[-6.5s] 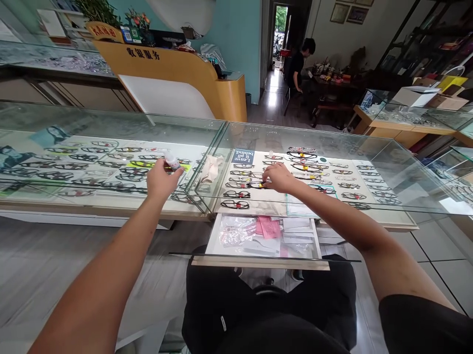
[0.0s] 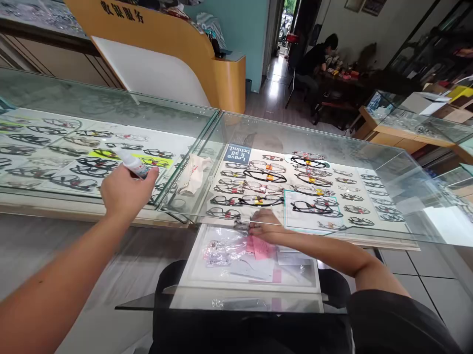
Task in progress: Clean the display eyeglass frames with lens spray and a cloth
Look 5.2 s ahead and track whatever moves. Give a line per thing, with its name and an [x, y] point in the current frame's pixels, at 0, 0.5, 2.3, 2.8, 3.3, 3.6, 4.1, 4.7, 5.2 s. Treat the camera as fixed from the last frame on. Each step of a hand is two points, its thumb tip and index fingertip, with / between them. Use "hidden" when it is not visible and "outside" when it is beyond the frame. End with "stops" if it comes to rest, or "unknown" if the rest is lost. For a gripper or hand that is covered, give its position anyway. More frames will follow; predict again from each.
small lens spray bottle: [135, 165] [138, 162] [131, 165] [127, 169] [133, 166] [136, 163] [125, 161] [123, 164] [125, 168]
dark-rimmed eyeglasses: [246, 226] [265, 153] [272, 152] stops
red and black eyeglasses: hidden hidden hidden hidden [238, 232] [227, 255] [271, 138] [272, 143] [272, 143]
left hand: [157, 171]/[143, 177] [158, 170]/[147, 175] [155, 172]/[141, 182] [153, 171]/[140, 184] [155, 172]/[142, 180] [156, 171]/[145, 176] [147, 169]/[127, 170] [141, 170]/[110, 162] [196, 186]/[188, 175]
right hand: [247, 232]/[248, 225] [274, 162]/[274, 163] unknown

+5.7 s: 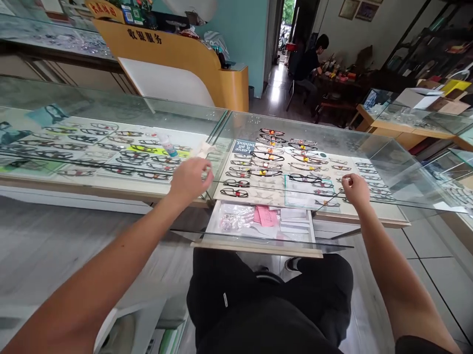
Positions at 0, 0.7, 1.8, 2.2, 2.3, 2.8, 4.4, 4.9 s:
black eyeglasses with red tag: [234, 193] [234, 193] [231, 201] [223, 177] [221, 165] [223, 158] [227, 158] [227, 158]
left hand: [209, 175]/[210, 168] [194, 182]/[189, 175] [207, 194]/[189, 179] [206, 193]/[188, 178] [206, 193]/[188, 178] [207, 197]/[188, 183] unknown
right hand: [344, 180]/[342, 180] [253, 211]/[254, 212] [237, 202]/[238, 203] [230, 185]/[234, 184] [230, 171]/[233, 170] [227, 164]/[229, 165] [262, 201]/[265, 191] [262, 201]/[264, 191]

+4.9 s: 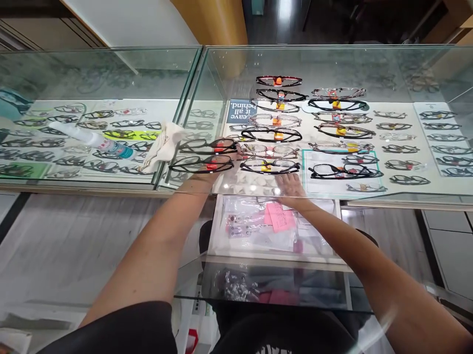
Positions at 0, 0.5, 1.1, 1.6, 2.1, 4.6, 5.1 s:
thin light eyeglasses with yellow tag: hidden [246, 179] [177, 160] [223, 113] [216, 112] stops
thin dark eyeglasses with yellow tag: hidden hidden hidden hidden hidden [253, 179] [248, 206]

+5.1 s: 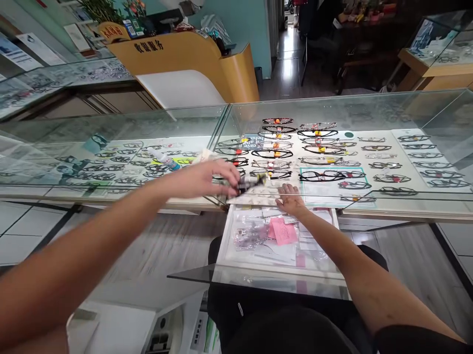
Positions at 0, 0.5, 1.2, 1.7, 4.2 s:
thin dark eyeglasses with yellow tag: [251, 184] [240, 125] [244, 127] [236, 125] [236, 125]
left hand: [240, 193]/[234, 191] [236, 131]/[234, 130] [240, 135]/[238, 135] [274, 290]/[300, 242] [299, 253]/[300, 247]
right hand: [277, 200]/[279, 189] [276, 201]/[278, 189] [276, 201]/[278, 190] [276, 202]/[278, 190] [367, 167]/[376, 174]

